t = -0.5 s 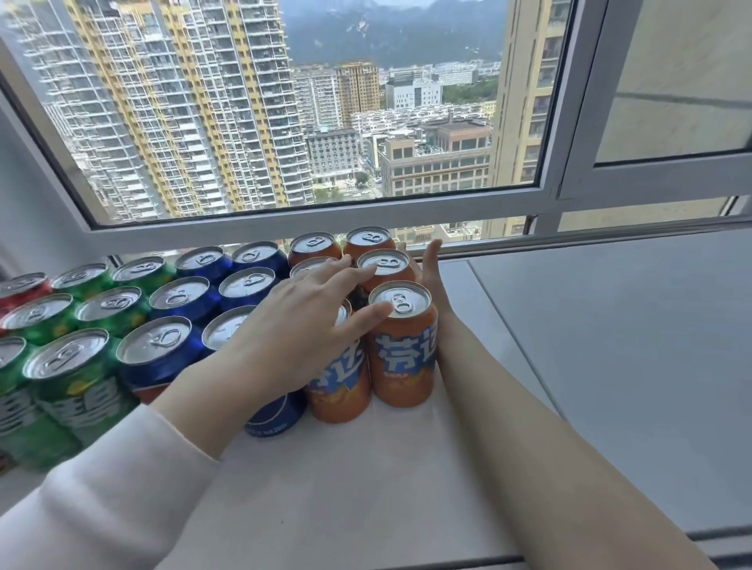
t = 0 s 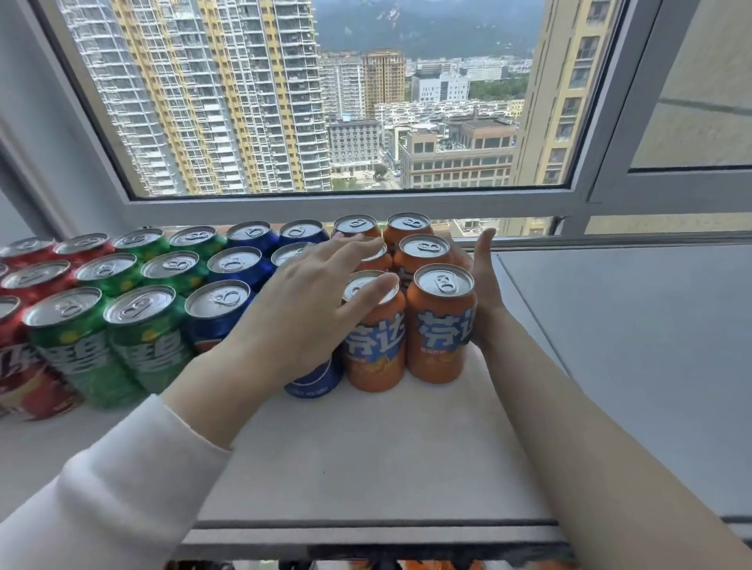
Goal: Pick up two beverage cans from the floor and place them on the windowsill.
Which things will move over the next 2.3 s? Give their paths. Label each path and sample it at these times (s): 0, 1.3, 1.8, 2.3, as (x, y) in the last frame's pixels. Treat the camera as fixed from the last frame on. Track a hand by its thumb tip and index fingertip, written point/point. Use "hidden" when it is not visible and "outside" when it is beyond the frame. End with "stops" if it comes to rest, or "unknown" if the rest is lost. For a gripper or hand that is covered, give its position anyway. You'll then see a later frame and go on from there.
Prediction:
left hand: (399, 270)/(388, 225) outside outside/(9, 249) outside/(22, 259)
right hand: (479, 217)/(428, 234) (59, 319)/(128, 276) (59, 310)/(137, 282) (55, 317)/(128, 273)

